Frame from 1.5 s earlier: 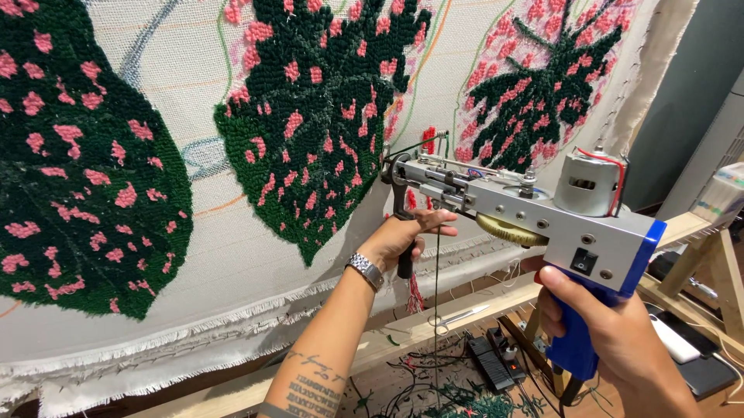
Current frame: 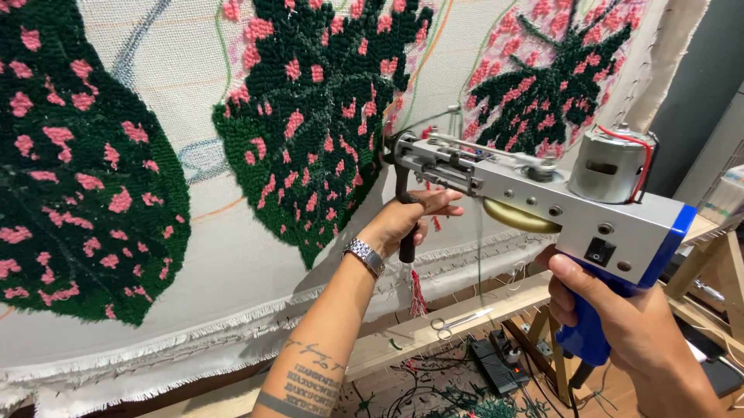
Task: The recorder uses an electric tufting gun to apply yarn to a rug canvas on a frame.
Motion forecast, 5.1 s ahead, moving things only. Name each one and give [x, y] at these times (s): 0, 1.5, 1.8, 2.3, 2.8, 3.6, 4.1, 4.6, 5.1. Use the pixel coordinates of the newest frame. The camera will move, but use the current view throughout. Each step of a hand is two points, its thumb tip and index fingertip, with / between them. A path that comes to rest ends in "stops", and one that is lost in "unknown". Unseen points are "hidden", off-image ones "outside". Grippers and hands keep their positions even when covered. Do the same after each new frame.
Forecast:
silver and blue tufting gun: [549, 207] [619, 197] [649, 216] [679, 224] [698, 225] [610, 230] [479, 175] [496, 207] [495, 218]
green yarn strand: [479, 261] [491, 225] [546, 248] [551, 265] [586, 269] [492, 297] [505, 310] [448, 299] [657, 281]
left hand: [448, 192]/[460, 197] [472, 194]/[488, 172] [483, 213]/[510, 189] [502, 232]/[535, 203] [536, 238]/[562, 217] [455, 250]/[477, 248] [352, 244]/[377, 237] [357, 245]/[380, 243] [352, 246]/[371, 251]
right hand: [558, 260]/[554, 263] [637, 264]/[605, 257] [666, 283]/[621, 269] [696, 294]/[651, 284] [731, 293]/[669, 278] [552, 359]/[504, 335] [693, 350]/[696, 369] outside [623, 26]/[607, 24]

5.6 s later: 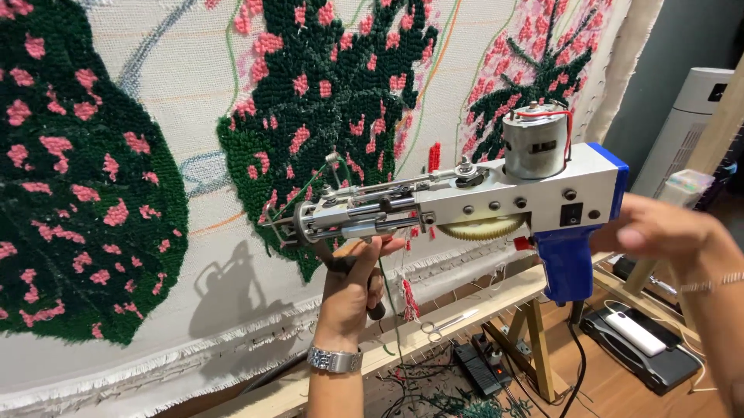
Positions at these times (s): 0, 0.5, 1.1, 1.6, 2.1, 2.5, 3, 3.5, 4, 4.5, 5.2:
silver and blue tufting gun: [507, 199] [550, 231] [589, 229] [594, 231] [602, 224] [597, 222] [597, 223] [558, 227] [550, 222] [542, 219] [547, 214]
green yarn strand: [392, 308] [414, 307] [441, 312] [442, 324] [455, 312] [455, 308] [455, 305] [446, 280] [438, 273] [428, 256] [453, 254]
left hand: [373, 241]/[389, 240] [421, 252]/[437, 254] [451, 260]/[461, 254] [455, 270]/[454, 269] [460, 250]/[462, 253] [460, 256]/[462, 260] [466, 250]/[460, 252] [439, 228]/[437, 232] [433, 221]/[430, 225] [430, 212]/[428, 220] [429, 203]/[429, 207]
right hand: [640, 241]/[567, 215] [593, 274]/[558, 277] [624, 272]/[594, 265] [630, 271]/[602, 264] [637, 266]/[598, 266] [631, 263]/[589, 263] [627, 265]/[593, 267] [583, 278]/[570, 272] [567, 273]/[556, 272] [558, 270]/[555, 269] [560, 267]/[553, 263]

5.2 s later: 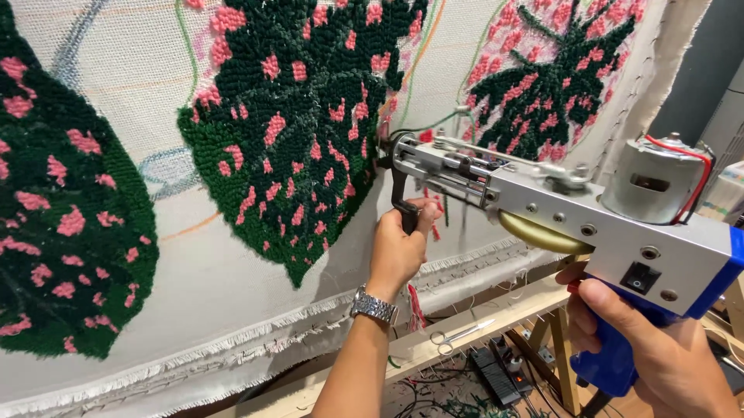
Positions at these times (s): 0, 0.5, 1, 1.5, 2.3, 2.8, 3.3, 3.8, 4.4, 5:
silver and blue tufting gun: [573, 219] [664, 221] [692, 221] [631, 230] [583, 222] [550, 222] [561, 212] [619, 217] [674, 217] [625, 221]
green yarn strand: [460, 261] [491, 277] [507, 291] [475, 310] [459, 289] [447, 285] [470, 268] [472, 292] [499, 292] [484, 292]
left hand: [433, 204]/[434, 208] [494, 227]/[506, 221] [520, 242]/[528, 238] [490, 252]/[499, 255] [462, 230]/[464, 243] [453, 220]/[449, 220] [457, 209]/[455, 210] [475, 230]/[479, 207] [512, 242]/[522, 239] [490, 243]/[501, 245]
right hand: [586, 285]/[580, 279] [697, 297]/[644, 284] [725, 301]/[659, 279] [668, 291]/[634, 282] [617, 284]/[603, 281] [575, 282]/[571, 280] [581, 278]/[574, 276] [651, 286]/[631, 279] [705, 283]/[651, 273] [663, 283]/[626, 274]

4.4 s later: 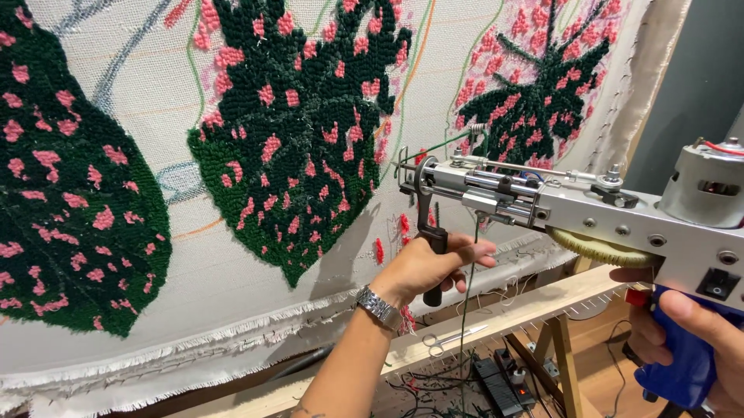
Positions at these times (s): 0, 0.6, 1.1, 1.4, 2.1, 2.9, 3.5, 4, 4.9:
silver and blue tufting gun: [632, 230] [587, 233] [573, 232] [534, 229] [533, 221] [596, 222] [637, 225] [599, 230] [542, 228]
green yarn strand: [468, 296] [457, 296] [454, 297] [441, 291] [464, 272] [478, 279] [483, 293] [467, 298] [453, 290]
left hand: [479, 250]/[492, 248] [462, 251]/[476, 254] [462, 245]/[471, 250] [444, 231]/[451, 236] [434, 228]/[446, 221] [454, 232]/[468, 207] [480, 251]/[494, 249] [472, 253]/[484, 255] [454, 233]/[461, 238]
right hand: [668, 294]/[625, 285] [623, 292]/[597, 284] [605, 290]/[593, 283] [554, 287]/[556, 286] [550, 276]/[549, 273] [629, 284]/[610, 281] [674, 291]/[631, 284] [633, 288]/[616, 285] [568, 287]/[568, 286]

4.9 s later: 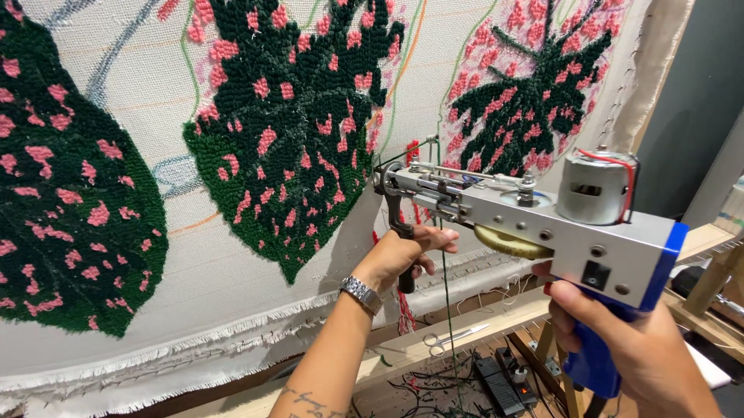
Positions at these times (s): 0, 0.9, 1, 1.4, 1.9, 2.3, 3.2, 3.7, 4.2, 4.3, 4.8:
silver and blue tufting gun: [536, 228] [532, 220] [533, 220] [539, 213] [627, 220] [667, 217] [678, 223] [685, 230] [678, 225] [674, 225] [629, 244]
green yarn strand: [446, 290] [468, 272] [484, 272] [485, 276] [515, 278] [513, 283] [529, 288] [538, 280] [523, 281] [520, 282] [497, 303]
left hand: [447, 233]/[455, 238] [442, 220]/[445, 225] [443, 217]/[445, 225] [445, 208]/[445, 217] [478, 234]/[497, 206] [507, 236]/[520, 239] [489, 231]/[503, 234] [367, 161]/[373, 153] [412, 208]/[441, 201] [421, 248]/[459, 214] [472, 276]/[474, 252]
right hand: [561, 288]/[562, 286] [549, 276]/[545, 273] [549, 276]/[546, 269] [554, 272]/[547, 269] [660, 291]/[624, 281] [705, 294]/[650, 279] [719, 295]/[647, 278] [731, 296]/[656, 282] [724, 289]/[639, 278] [720, 288]/[637, 278] [675, 301]/[608, 290]

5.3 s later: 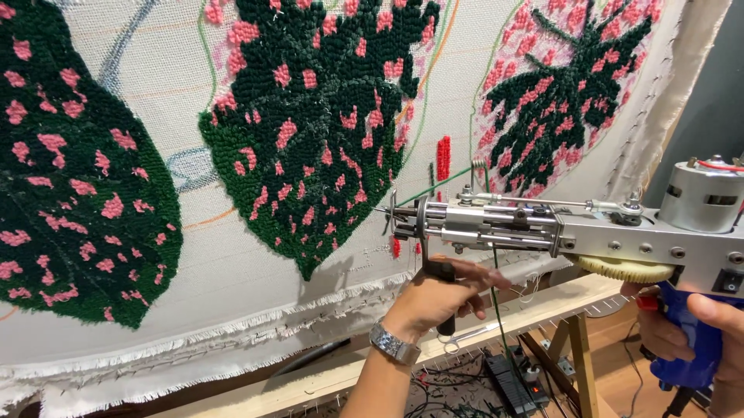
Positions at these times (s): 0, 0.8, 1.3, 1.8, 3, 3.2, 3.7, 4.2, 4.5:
silver and blue tufting gun: [651, 242] [676, 242] [670, 242] [668, 244] [550, 141] [479, 114] [516, 137] [520, 151] [510, 153]
green yarn strand: [498, 308] [498, 319] [507, 312] [505, 316] [471, 268] [506, 288] [499, 301] [530, 325] [414, 297]
left hand: [490, 279]/[501, 283] [494, 296]/[516, 292] [510, 281]/[518, 276] [503, 281]/[515, 276] [397, 234]/[416, 224] [347, 226]/[367, 215] [379, 227]/[400, 218] [368, 224]/[392, 222] [361, 227]/[383, 225]
right hand: [698, 299]/[632, 291] [716, 294]/[641, 289] [706, 298]/[651, 298] [702, 299]/[649, 303] [559, 332]/[589, 355] [719, 373]/[741, 401] unknown

